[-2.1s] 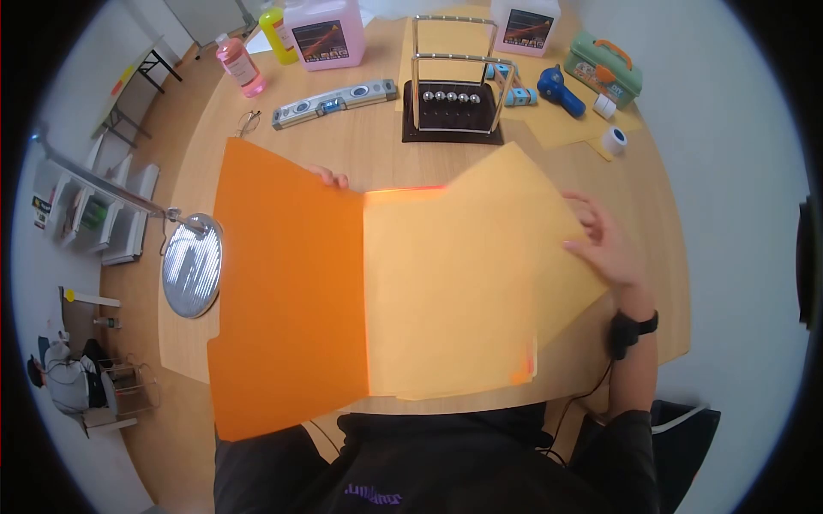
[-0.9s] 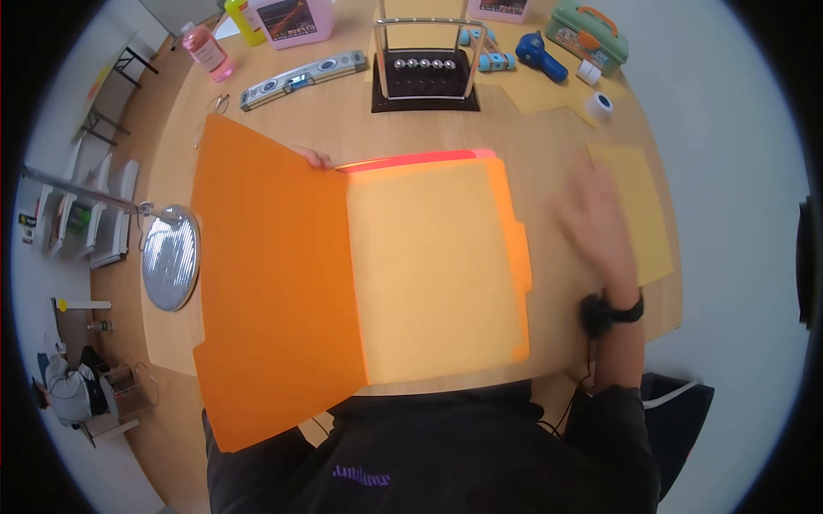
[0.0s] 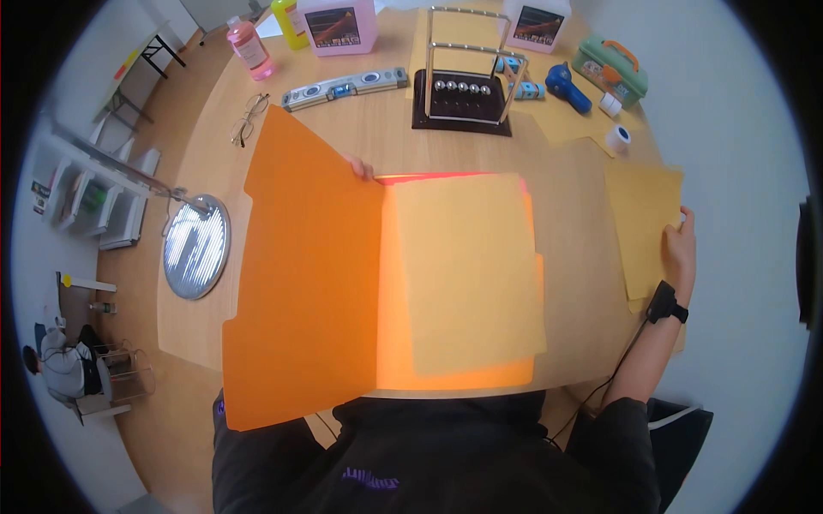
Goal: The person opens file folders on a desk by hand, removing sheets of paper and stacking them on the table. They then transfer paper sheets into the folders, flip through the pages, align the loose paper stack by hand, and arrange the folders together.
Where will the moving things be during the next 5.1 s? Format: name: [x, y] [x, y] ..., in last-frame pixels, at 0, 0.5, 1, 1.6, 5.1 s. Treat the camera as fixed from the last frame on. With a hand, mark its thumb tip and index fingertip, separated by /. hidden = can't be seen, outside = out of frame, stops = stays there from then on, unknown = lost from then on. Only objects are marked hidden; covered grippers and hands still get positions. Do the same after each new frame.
tan paper sheet: [469, 270] [469, 270] [537, 223] [637, 238] hidden
left hand: [324, 181]/[341, 180] [333, 185]/[350, 184] [343, 169]/[361, 172] [279, 223]/[301, 222] unknown
right hand: [670, 229]/[678, 210] [567, 215]/[589, 177] [582, 231]/[589, 183] [665, 236]/[672, 212] [625, 208]/[635, 183]

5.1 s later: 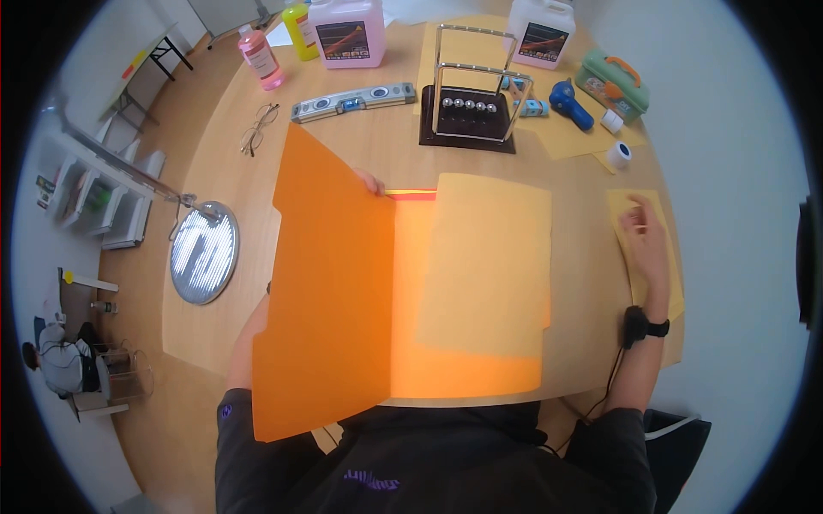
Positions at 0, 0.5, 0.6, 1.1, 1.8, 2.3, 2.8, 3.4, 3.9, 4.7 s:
orange file folder: hidden hidden hidden [396, 289] [385, 290] [397, 281] [309, 301] [283, 245] stops
red file folder: [414, 197] [414, 197] [414, 197] [414, 197] [414, 197] [414, 197] [463, 294] [482, 285] [484, 277] [391, 290]
tan paper sheet: [489, 263] [518, 245] [557, 232] [648, 237] [641, 240] [652, 256] stops
right hand: [624, 224]/[633, 200] [575, 237]/[589, 196] [621, 216]/[641, 183] [687, 232]/[693, 217] [663, 234]/[667, 220] [603, 233]/[599, 207] [541, 267]/[544, 226] [536, 259]/[551, 210] [555, 241]/[554, 213] [545, 250]/[549, 219]

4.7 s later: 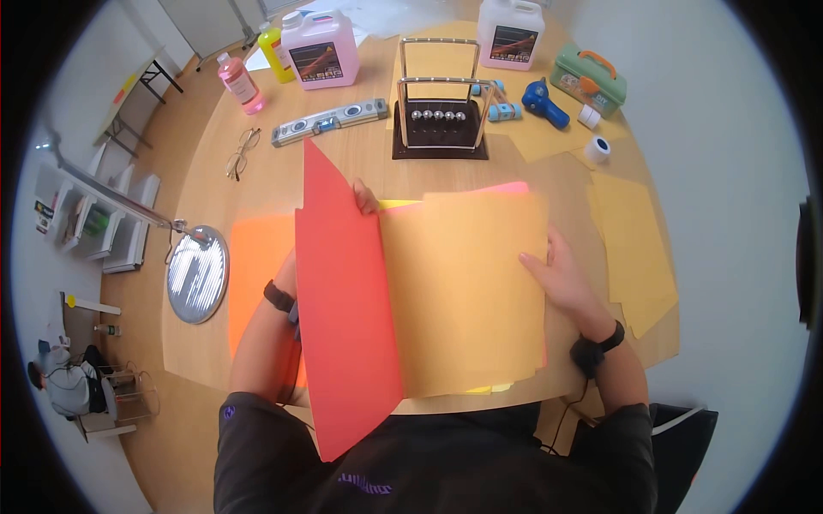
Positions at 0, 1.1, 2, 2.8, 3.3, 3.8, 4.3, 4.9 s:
tan paper sheet: [478, 289] [632, 241] [631, 239] [633, 248] hidden hidden hidden hidden
tan paper sheet: hidden [457, 294] [457, 294] [483, 278] [577, 213] [636, 244] [631, 243] [621, 241]
left hand: [353, 197]/[354, 214] [341, 199]/[353, 215] [329, 199]/[345, 209] [339, 203]/[349, 215] [348, 198]/[354, 213] stops
right hand: [520, 253]/[524, 222] [666, 207]/[666, 198] [650, 232]/[663, 217] [534, 249]/[540, 216] [628, 205]/[641, 184] [670, 230]/[672, 218] [637, 234]/[661, 221] [629, 214]/[644, 196]

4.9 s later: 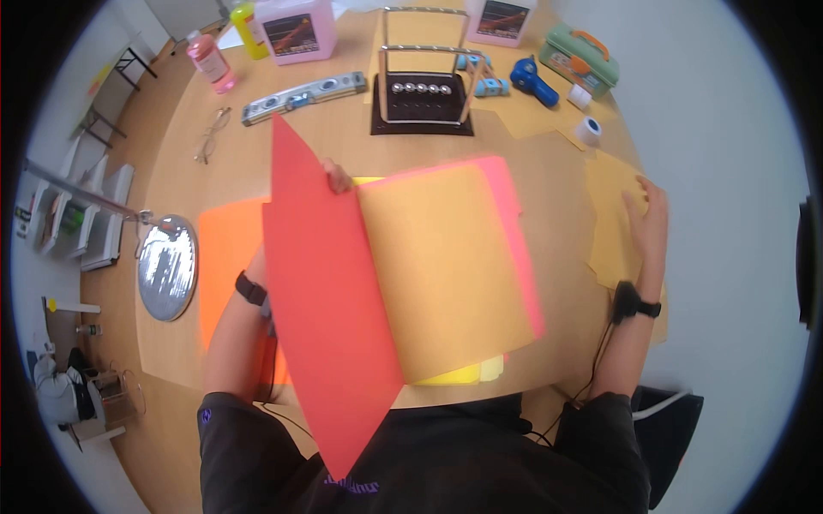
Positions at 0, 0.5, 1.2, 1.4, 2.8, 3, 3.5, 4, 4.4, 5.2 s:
tan paper sheet: [447, 267] [458, 260] [631, 205] [632, 219] [622, 228] [622, 228] hidden hidden hidden hidden
tan paper sheet: hidden hidden [447, 271] [447, 271] [463, 236] [470, 239] [558, 196] [619, 224] [616, 219] [621, 230]
tan paper sheet: hidden hidden hidden hidden hidden hidden [468, 226] [468, 226] [468, 226] [446, 239]
right hand: [621, 198]/[636, 181] [510, 252]/[521, 202] [659, 213]/[671, 203] [643, 217]/[659, 212] [507, 248]/[527, 184] [518, 238]/[537, 178] [609, 199]/[615, 166] [649, 231]/[654, 200] [627, 220]/[640, 198] [510, 248]/[523, 202]

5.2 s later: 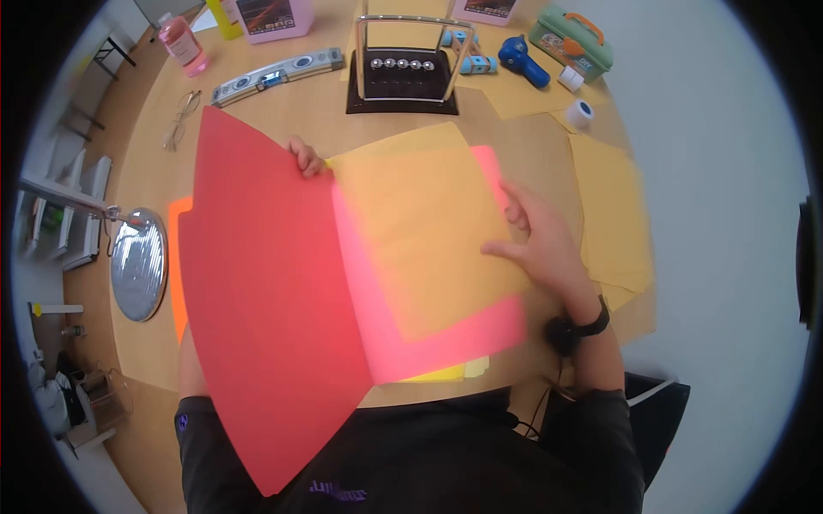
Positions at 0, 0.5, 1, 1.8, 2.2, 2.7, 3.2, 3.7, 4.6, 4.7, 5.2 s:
red file folder: [341, 283] [343, 285] [352, 287] [357, 287] [328, 313] [236, 306] [231, 296] [163, 301] stops
yellow file folder: [444, 373] [444, 373] [444, 373] [444, 373] [444, 373] [444, 373] [393, 268] [413, 259] [397, 271] [395, 258] [305, 300]
tan paper sheet: [427, 229] [443, 205] [462, 204] [608, 215] [616, 217] stops
left hand: [279, 151]/[296, 164] [282, 150]/[298, 167] [282, 151]/[296, 167] [282, 153]/[295, 167] [278, 141]/[293, 158] [200, 145]/[201, 136] [213, 217]/[205, 179] [370, 245]/[367, 161] [341, 200]/[348, 158] [324, 187]/[333, 153] [288, 169]/[294, 177]
right hand: [496, 235]/[511, 185] [487, 224]/[512, 175] [522, 211]/[533, 160] [650, 232]/[648, 204] [600, 198]/[597, 181] [561, 193]/[568, 184] [475, 255]/[483, 198] [484, 243]/[488, 191] [484, 223]/[482, 195] [481, 228]/[481, 196] [469, 253]/[478, 194]

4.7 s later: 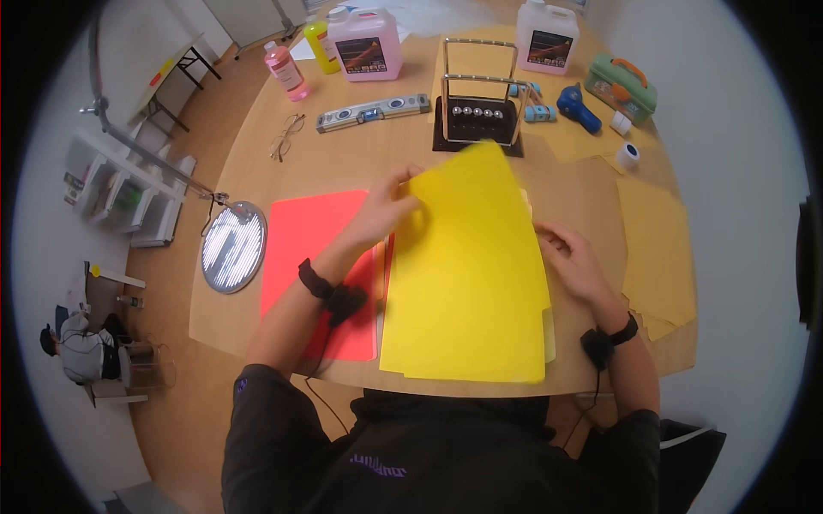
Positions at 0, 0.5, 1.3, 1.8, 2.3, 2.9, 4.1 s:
yellow file folder: [465, 267] [386, 295] [393, 291] stops
tan paper sheet: hidden [473, 285] [488, 266] [499, 249] [661, 218] [655, 250] [645, 248]
tan paper sheet: hidden hidden hidden [483, 277] [483, 277] [483, 277] [511, 245]
left hand: [416, 204]/[424, 179] [387, 188]/[390, 195] [381, 198]/[377, 199] [365, 194]/[381, 190] [336, 229]/[354, 227] [403, 171]/[415, 175] [383, 198]/[388, 202]
right hand: [536, 249]/[537, 224] [525, 268]/[535, 221] [545, 242]/[548, 234] [553, 236]/[550, 231] [692, 207]/[689, 196] [666, 240]/[684, 213] [552, 237]/[559, 214]

